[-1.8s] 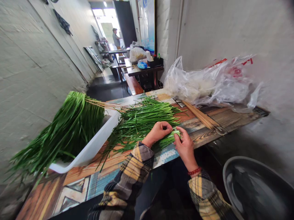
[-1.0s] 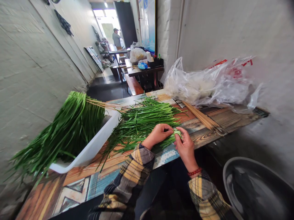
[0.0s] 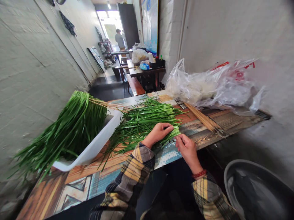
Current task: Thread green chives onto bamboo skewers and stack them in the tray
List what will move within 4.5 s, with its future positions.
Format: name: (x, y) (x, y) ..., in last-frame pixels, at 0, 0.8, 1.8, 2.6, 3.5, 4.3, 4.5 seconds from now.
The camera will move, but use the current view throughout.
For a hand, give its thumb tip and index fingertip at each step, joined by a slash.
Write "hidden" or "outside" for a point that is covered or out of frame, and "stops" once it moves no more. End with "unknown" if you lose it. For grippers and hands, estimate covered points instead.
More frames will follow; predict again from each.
bamboo skewer with chives: (175, 134) (175, 134) (177, 145) (179, 145) stops
green chive stalk: hidden hidden (165, 128) (173, 130) stops
left hand: (174, 128)/(175, 132) (177, 129)/(170, 136) (167, 122)/(168, 125) (173, 131)/(173, 131) stops
right hand: (177, 137)/(175, 141) (178, 137)/(175, 142) (178, 136)/(178, 140) (177, 136)/(174, 135) (179, 136)/(175, 132) stops

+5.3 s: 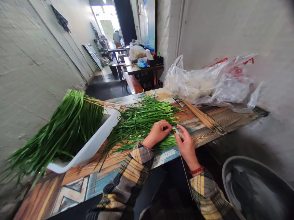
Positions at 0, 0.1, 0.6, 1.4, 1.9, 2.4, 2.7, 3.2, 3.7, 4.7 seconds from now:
left hand: (171, 129)/(172, 131) (170, 129)/(171, 131) (171, 130)/(172, 133) (172, 130)/(172, 133) (171, 129)/(172, 132) (171, 128)/(172, 131) (171, 128)/(172, 131) (171, 129)/(172, 132) (172, 130)/(173, 133) (163, 127)/(164, 127)
right hand: (176, 134)/(176, 127) (176, 134)/(177, 127) (176, 134)/(176, 129) (175, 134)/(175, 133) (176, 134)/(173, 131) (177, 135)/(173, 131) (177, 135)/(172, 131) (177, 134)/(173, 131) (177, 134)/(176, 128) (175, 133)/(175, 134)

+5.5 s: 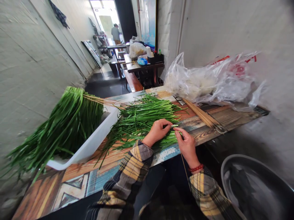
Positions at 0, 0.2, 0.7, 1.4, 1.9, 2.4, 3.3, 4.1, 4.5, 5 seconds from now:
green chive stalk: hidden hidden hidden hidden hidden hidden (172, 117) (171, 125) stops
left hand: (170, 126)/(173, 127) (170, 127)/(173, 128) (170, 127)/(172, 129) (170, 128)/(173, 129) (170, 127)/(172, 130) (171, 130)/(173, 133) (171, 119)/(172, 121) (170, 125)/(171, 128) (171, 127)/(173, 129) (171, 127)/(173, 129)

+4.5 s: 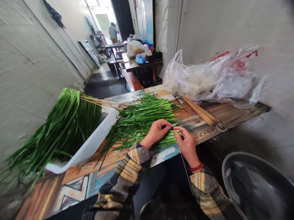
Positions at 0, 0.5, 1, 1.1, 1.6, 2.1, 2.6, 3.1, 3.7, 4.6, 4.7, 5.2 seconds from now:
left hand: (171, 127)/(172, 128) (170, 127)/(173, 128) (170, 127)/(172, 129) (170, 127)/(172, 129) (169, 128)/(171, 130) (169, 128)/(172, 131) (169, 128)/(171, 130) (169, 128)/(171, 130) (169, 128)/(171, 130) (168, 131)/(174, 133) (165, 128)/(171, 130) (164, 124)/(166, 122)

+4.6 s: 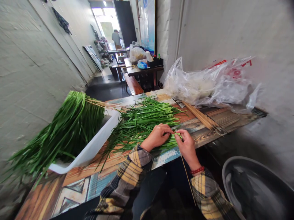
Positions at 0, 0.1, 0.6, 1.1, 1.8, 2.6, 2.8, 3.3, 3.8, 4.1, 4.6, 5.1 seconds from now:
green chive stalk: hidden hidden hidden (167, 127) (172, 127) (172, 128) (172, 128) (172, 128) (173, 129) (173, 130) (173, 132) hidden
left hand: (169, 133)/(175, 136) (167, 130)/(173, 132) (166, 127)/(167, 125) (166, 128)/(166, 129) (170, 128)/(172, 128) (170, 129)/(173, 130) (170, 129)/(173, 130) (170, 129)/(174, 130) (170, 129)/(174, 131) (170, 129)/(174, 131) (170, 130)/(174, 133) (165, 126)/(170, 126)
right hand: (176, 135)/(177, 134) (176, 134)/(176, 133) (176, 134)/(176, 132) (176, 134)/(176, 132) (178, 134)/(176, 133) (178, 133)/(175, 131) (178, 134)/(175, 131) (178, 134)/(175, 131) (178, 134)/(175, 131) (177, 134)/(178, 127) (177, 134)/(177, 131) (177, 134)/(177, 131)

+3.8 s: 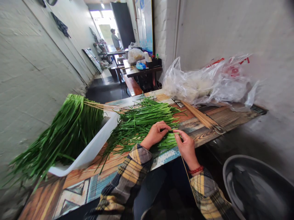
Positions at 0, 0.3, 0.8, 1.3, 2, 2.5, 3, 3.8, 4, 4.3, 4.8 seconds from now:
green chive stalk: hidden hidden hidden (166, 125) (167, 128) (171, 129) (171, 130) (171, 130) (171, 130) (171, 131) hidden
left hand: (168, 130)/(172, 131) (169, 129)/(172, 131) (169, 131)/(172, 133) (164, 127)/(169, 126) (164, 129)/(167, 128) (169, 129)/(171, 130) (170, 130)/(172, 131) (170, 130)/(172, 132) (170, 131)/(172, 133) (169, 131)/(173, 132) (164, 127)/(169, 126)

